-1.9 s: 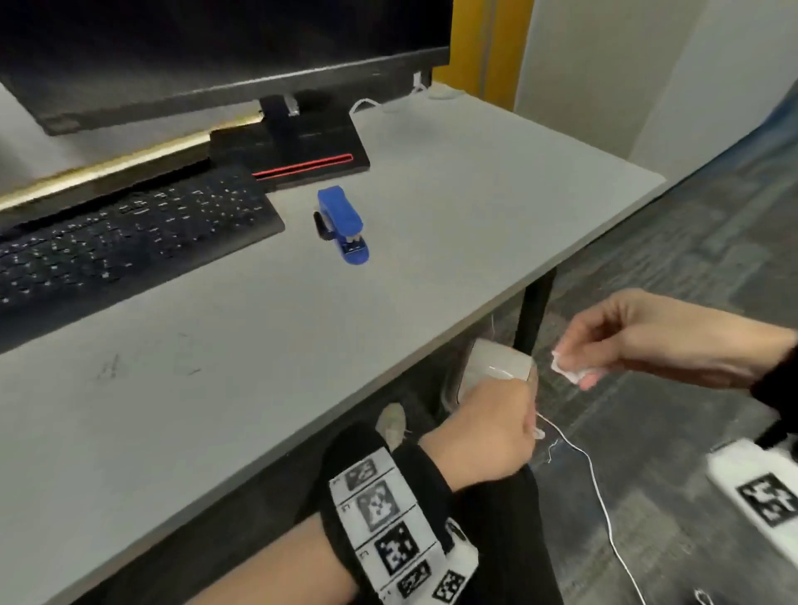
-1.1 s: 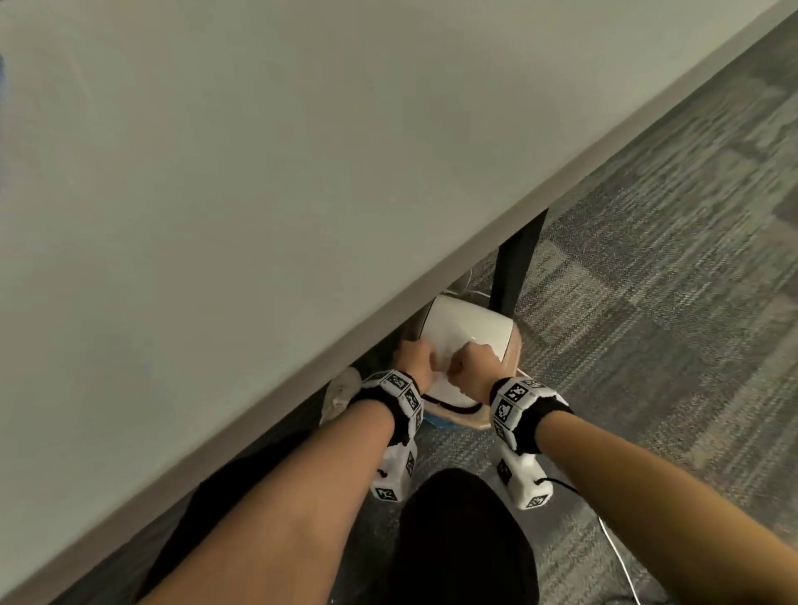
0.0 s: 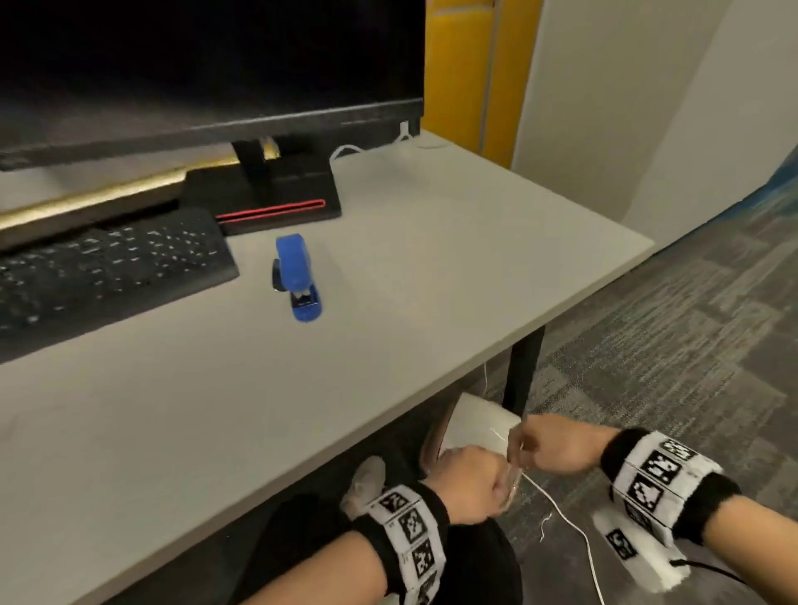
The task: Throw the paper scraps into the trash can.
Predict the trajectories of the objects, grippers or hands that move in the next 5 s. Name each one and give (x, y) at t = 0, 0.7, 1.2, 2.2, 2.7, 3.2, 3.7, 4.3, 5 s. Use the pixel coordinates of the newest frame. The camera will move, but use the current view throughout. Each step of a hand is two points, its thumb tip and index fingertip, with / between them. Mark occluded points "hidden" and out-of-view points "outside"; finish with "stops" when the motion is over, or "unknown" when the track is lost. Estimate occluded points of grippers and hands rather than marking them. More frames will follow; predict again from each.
left hand: (502, 480)/(497, 485) outside outside outside outside (15, 449)/(36, 401) (18, 425)/(51, 424) (21, 417)/(61, 408) (43, 316)/(79, 293)
right hand: (516, 454)/(506, 463) (55, 461)/(55, 422) (105, 394)/(124, 395) (27, 440)/(18, 442) (25, 426)/(30, 432) (49, 404)/(70, 403) (86, 373)/(73, 387) (89, 367)/(81, 380) (163, 320)/(158, 316)

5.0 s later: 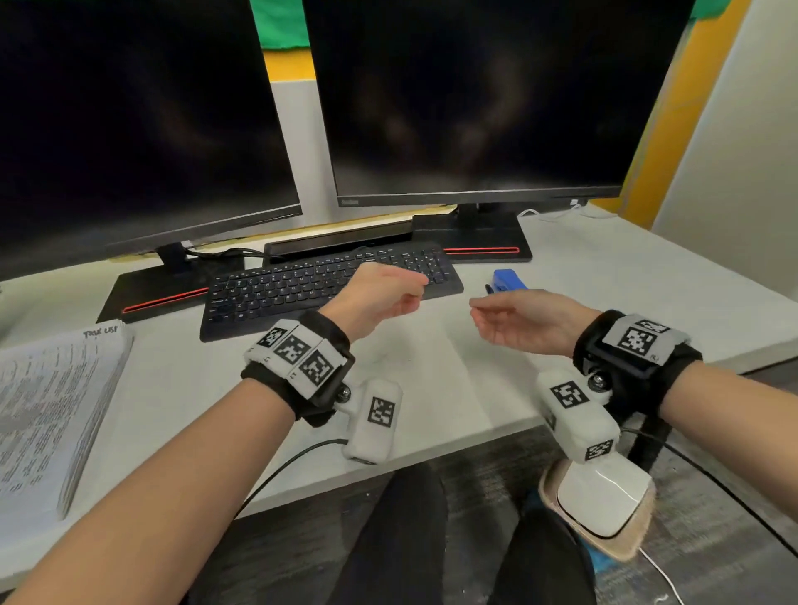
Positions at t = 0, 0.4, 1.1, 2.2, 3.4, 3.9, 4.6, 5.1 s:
white trash can swing lid: (603, 495) (603, 495) (603, 495) (621, 466) (596, 483) stops
left hand: (420, 289)/(427, 280) (662, 404)/(678, 398) (594, 480)/(602, 488) (589, 474)/(596, 480) (337, 363)/(336, 360) (366, 375)/(355, 368) (330, 349)/(343, 349) (324, 347)/(338, 348)
right hand: (470, 303)/(472, 300) (671, 393)/(648, 396) (622, 495)/(624, 497) (613, 495)/(594, 485) (458, 361)/(420, 350) (409, 356)/(402, 359) (378, 360)/(384, 356) (379, 341)/(379, 342)

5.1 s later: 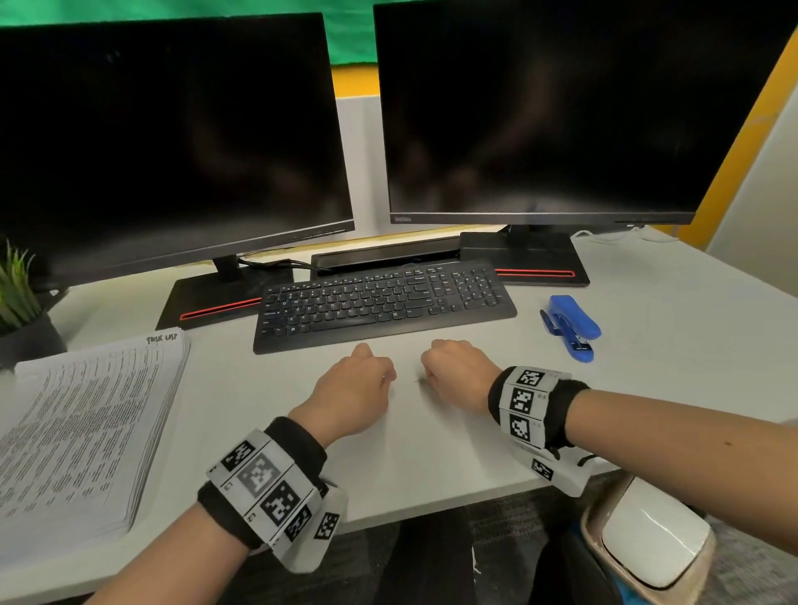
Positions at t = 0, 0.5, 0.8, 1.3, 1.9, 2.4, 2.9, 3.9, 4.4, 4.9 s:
left hand: (384, 373)/(395, 373) (393, 378)/(399, 370) (385, 374)/(396, 371) (387, 373)/(396, 369) (421, 376)/(423, 374) (436, 370)/(439, 371) (427, 363)/(434, 363) (446, 335)/(450, 335) (774, 453)/(782, 456) (688, 526)/(699, 527)
right hand: (436, 368)/(434, 368) (436, 369)/(432, 367) (432, 373)/(427, 378) (426, 365)/(419, 361) (469, 352)/(475, 364) (474, 346)/(475, 357) (480, 351)/(485, 363) (490, 366)/(491, 371) (784, 419)/(791, 430) (738, 526)/(746, 533)

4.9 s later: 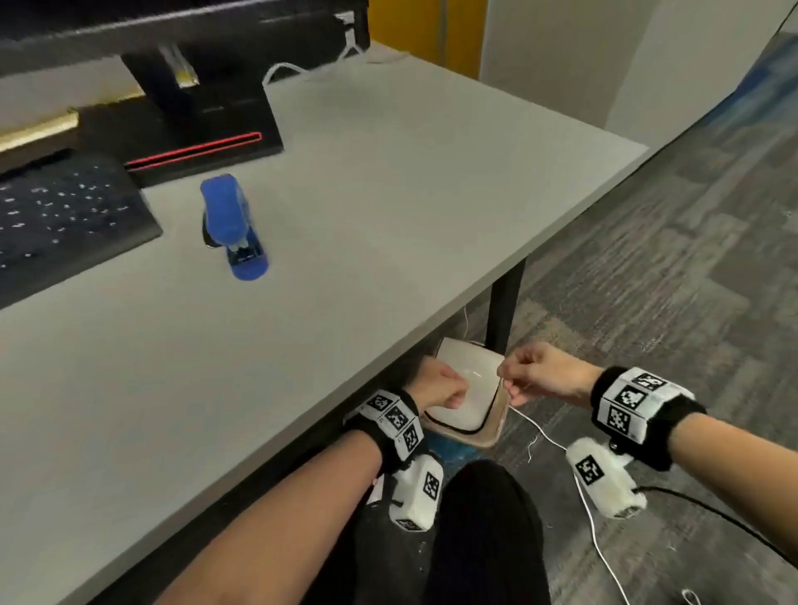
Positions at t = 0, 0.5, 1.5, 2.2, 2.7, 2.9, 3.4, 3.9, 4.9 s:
white trash can swing lid: (470, 380) (466, 376) (466, 364) (464, 383) stops
left hand: (461, 393)/(466, 395) (452, 391)/(452, 394) (475, 378)/(465, 379) (135, 416)/(140, 416) outside outside outside outside outside
right hand: (500, 373)/(505, 380) (466, 391)/(468, 398) (483, 370)/(483, 368) (30, 339)/(66, 372) outside outside outside outside outside

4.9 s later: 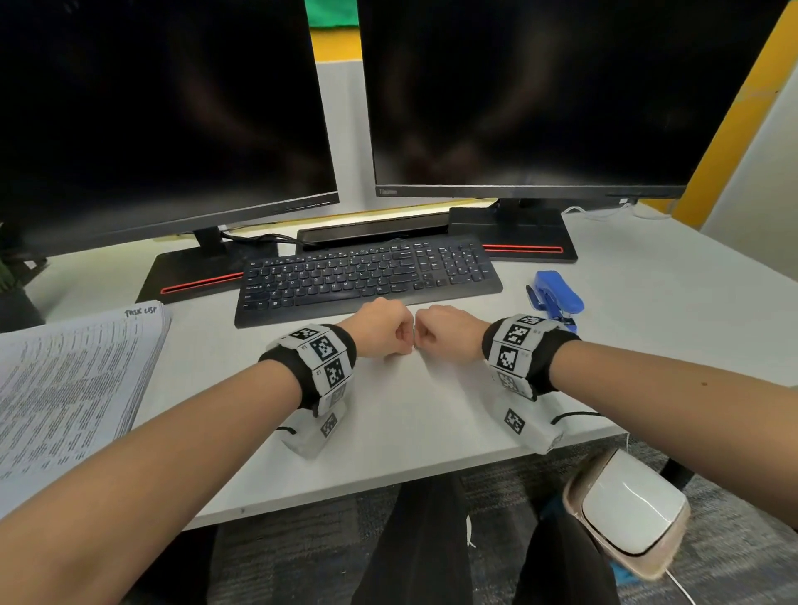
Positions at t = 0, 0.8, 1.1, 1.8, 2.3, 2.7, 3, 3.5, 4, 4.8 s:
white trash can swing lid: (632, 501) (632, 501) (632, 501) (632, 501) (632, 501) (632, 501) (632, 501) (632, 501) (635, 494) (640, 484)
small cluster of loose staples: hidden hidden hidden hidden (391, 311) (495, 291) (710, 379) hidden hidden hidden
left hand: (407, 346)/(408, 346) (401, 343)/(395, 346) (398, 349)/(407, 343) (401, 351)/(411, 345) (388, 318)/(397, 310) (485, 297)/(494, 285) (692, 385)/(711, 372) (686, 508)/(692, 502) (628, 501)/(627, 498) (625, 495)/(623, 495)
right hand: (423, 337)/(425, 341) (421, 342)/(415, 340) (422, 349)/(427, 350) (437, 345)/(427, 346) (447, 336)/(447, 348) (518, 321)/(528, 329) (710, 391)/(725, 409) (726, 495)/(729, 503) (645, 502)/(646, 512) (636, 508)/(633, 506)

